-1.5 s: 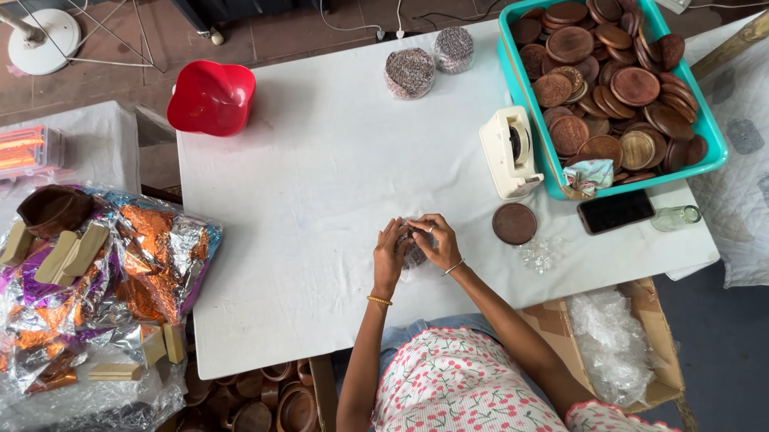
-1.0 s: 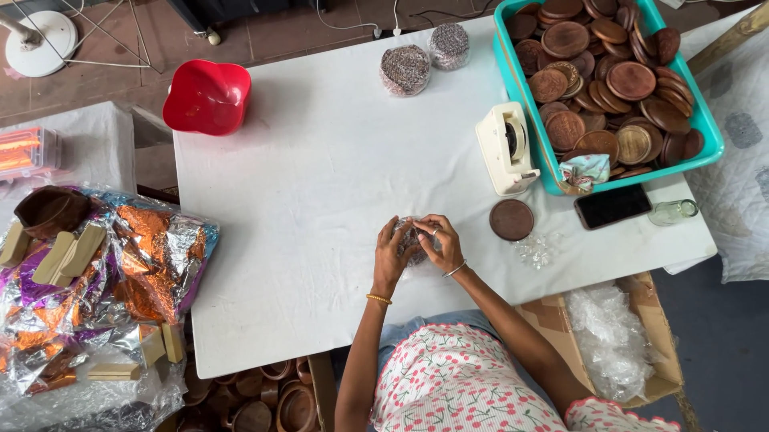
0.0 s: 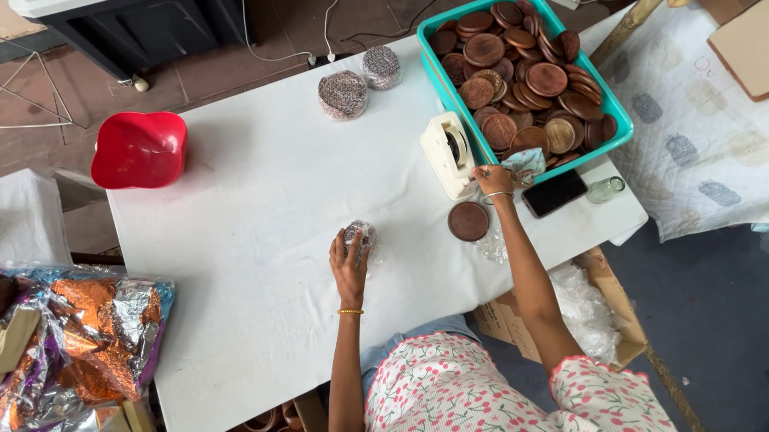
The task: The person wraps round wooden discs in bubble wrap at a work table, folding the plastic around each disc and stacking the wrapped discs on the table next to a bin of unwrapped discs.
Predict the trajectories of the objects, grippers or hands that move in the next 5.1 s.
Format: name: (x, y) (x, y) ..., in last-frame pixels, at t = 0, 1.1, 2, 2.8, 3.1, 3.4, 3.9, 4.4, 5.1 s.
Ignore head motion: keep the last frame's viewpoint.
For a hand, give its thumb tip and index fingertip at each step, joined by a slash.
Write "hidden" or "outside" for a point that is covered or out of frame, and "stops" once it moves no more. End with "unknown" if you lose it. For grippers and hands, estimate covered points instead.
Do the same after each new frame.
left hand: (367, 249)/(359, 230) (368, 251)/(358, 233) (366, 252)/(355, 236) (367, 254)/(357, 236) (366, 254)/(357, 235) (365, 253)/(356, 234) (367, 253)/(355, 234) (367, 256)/(342, 231) (373, 256)/(364, 237)
right hand: (471, 169)/(477, 170) (472, 195)/(469, 199) (360, 232)/(370, 241) (364, 237)/(376, 252) (365, 237)/(371, 254) (364, 244)/(374, 260) (364, 245)/(383, 256) (381, 243)/(390, 238) (491, 167)/(494, 167)

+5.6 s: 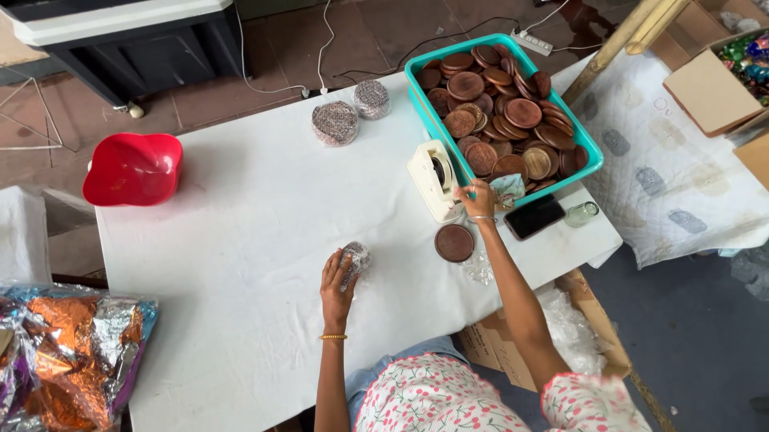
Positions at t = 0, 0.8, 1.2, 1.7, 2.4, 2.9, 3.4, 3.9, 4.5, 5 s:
bubble-wrapped wooden disc: (354, 259) (352, 260) (342, 265) (346, 264) (347, 265) (347, 264) (347, 265) (340, 264) (321, 268) (316, 265)
left hand: (357, 274)/(349, 255) (357, 275)/(349, 253) (355, 275)/(346, 254) (355, 276)/(345, 256) (356, 277)/(347, 258) (355, 275)/(350, 259) (355, 279)/(351, 256) (350, 274)/(338, 254) (318, 271)/(296, 270) (363, 261)/(367, 260)
right hand: (454, 188)/(460, 189) (420, 229)/(422, 235) (350, 255)/(357, 259) (363, 252)/(361, 258) (368, 258)/(362, 253) (357, 272)/(354, 249) (354, 279)/(355, 248) (370, 273)/(371, 249) (384, 260)/(368, 248) (379, 270)/(367, 252)

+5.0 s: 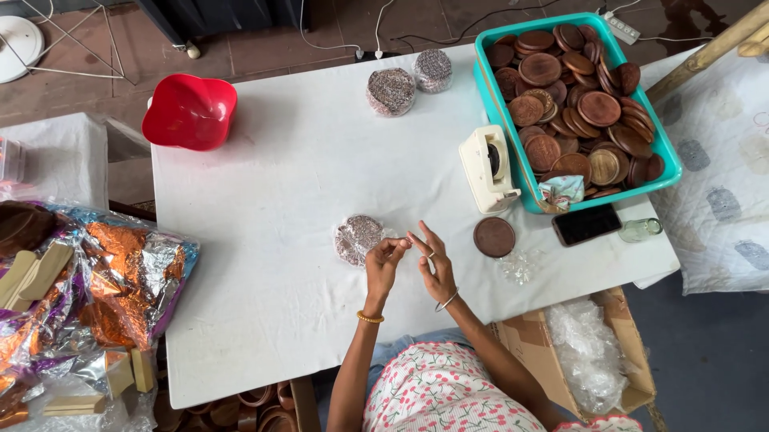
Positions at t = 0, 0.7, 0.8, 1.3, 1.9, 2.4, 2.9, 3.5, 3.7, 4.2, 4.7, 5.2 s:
bubble-wrapped wooden disc: (359, 239) (359, 239) (359, 239) (360, 242) (376, 248) (380, 251) (386, 249) (390, 248) (390, 249) (386, 244) stops
small piece of clear tape: (408, 239) (400, 249) (403, 248) (370, 180) (400, 205) (403, 207) (403, 208) (401, 207) (400, 208) (400, 205) hidden hidden
left hand: (404, 242)/(408, 241) (400, 250)/(396, 247) (398, 252)/(394, 247) (329, 246)/(328, 242) (360, 242)/(361, 243) (375, 244)/(365, 238) (379, 244)/(375, 236) (377, 239)/(373, 237) (378, 242)/(376, 236) (382, 250)/(378, 229) (388, 251)/(383, 230) (392, 251)/(385, 233)
right hand: (422, 254)/(411, 233) (408, 246)/(406, 249) (407, 247)/(406, 248) (367, 206)/(376, 179) (389, 247)/(401, 208) (393, 250)/(404, 210) (394, 248)/(404, 209) (393, 248)/(403, 208) (393, 248)/(403, 209) (392, 245)/(404, 207) (389, 230)/(390, 229) (393, 229)/(399, 236)

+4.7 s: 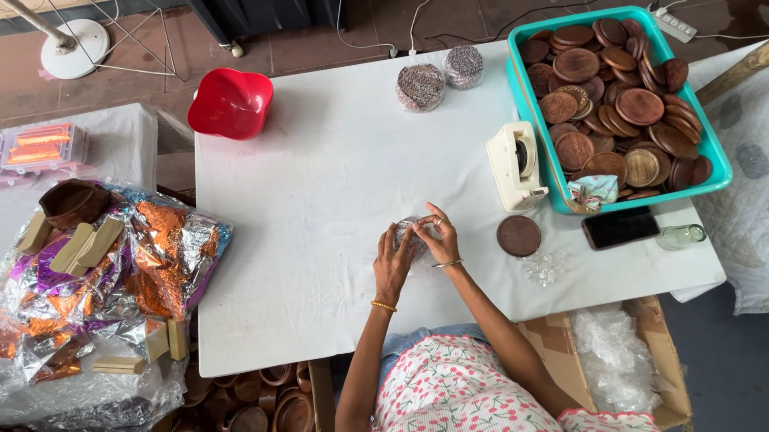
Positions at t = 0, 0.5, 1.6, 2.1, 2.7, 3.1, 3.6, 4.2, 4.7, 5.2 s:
bubble-wrapped wooden disc: (408, 238) (414, 236) (406, 237) (403, 240) (393, 239) (396, 240) (430, 249) (428, 226) (425, 225) (426, 232)
left hand: (414, 245)/(409, 225) (417, 246)/(411, 228) (407, 241)/(401, 220) (398, 235)/(388, 213) (373, 264)/(363, 241) (381, 266)/(389, 246) (412, 264)/(411, 240) (424, 236)/(422, 220) (431, 233)/(423, 199) (434, 237)/(425, 210)
right hand: (415, 225)/(416, 224) (419, 224)/(425, 231) (419, 230)/(438, 235) (419, 228)/(429, 224) (423, 256)/(424, 245) (425, 256)/(424, 252) (443, 242)/(443, 238) (427, 235)/(443, 204) (434, 223)/(433, 194) (428, 226)/(439, 199)

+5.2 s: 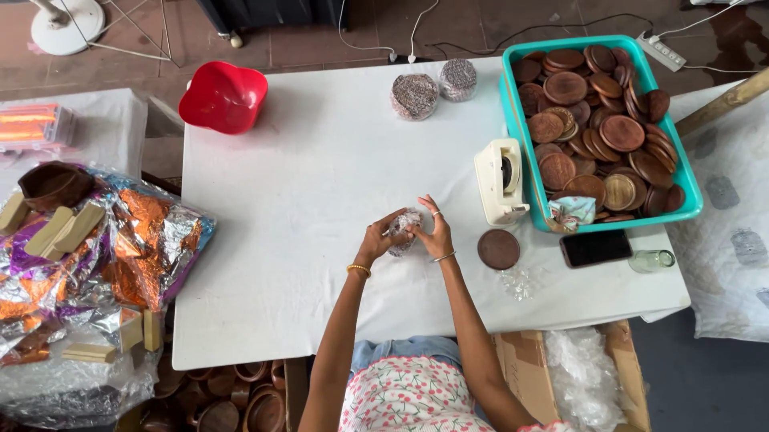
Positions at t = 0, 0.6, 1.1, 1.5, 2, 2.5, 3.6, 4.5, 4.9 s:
left hand: (412, 235)/(405, 208) (414, 242)/(394, 217) (403, 253)/(388, 214) (407, 250)/(409, 204) (406, 249)/(416, 213) (408, 238)/(412, 209) (386, 245)/(379, 214) (402, 228)/(403, 224) (401, 229)/(404, 224)
right hand: (406, 224)/(419, 197) (409, 232)/(405, 215) (417, 222)/(420, 210) (417, 222)/(420, 220) (413, 250)/(406, 224) (411, 229)/(412, 226) (406, 236)/(404, 220) (415, 231)/(409, 219) (414, 230)/(410, 221)

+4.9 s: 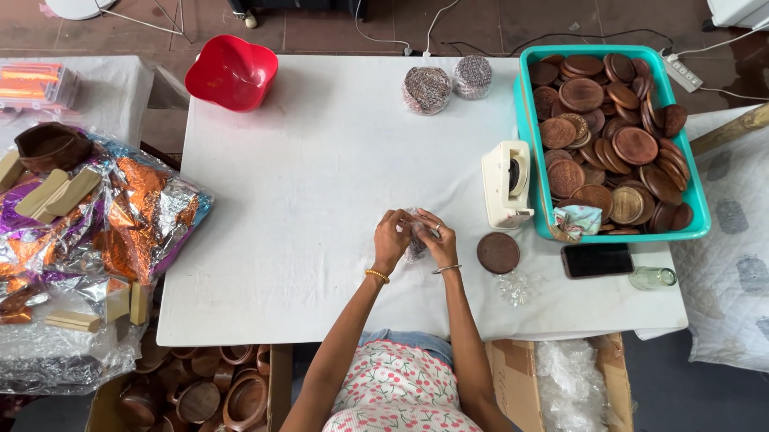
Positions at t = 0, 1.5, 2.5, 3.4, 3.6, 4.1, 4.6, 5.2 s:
left hand: (406, 223)/(409, 218) (420, 245)/(416, 216) (418, 232)/(415, 210) stops
right hand: (418, 226)/(415, 216) (412, 234)/(419, 226) (518, 198)/(525, 202) (521, 218)/(521, 218) (518, 223)/(519, 225) (439, 213)/(439, 222) (421, 207)/(425, 216) (420, 208)/(422, 208)

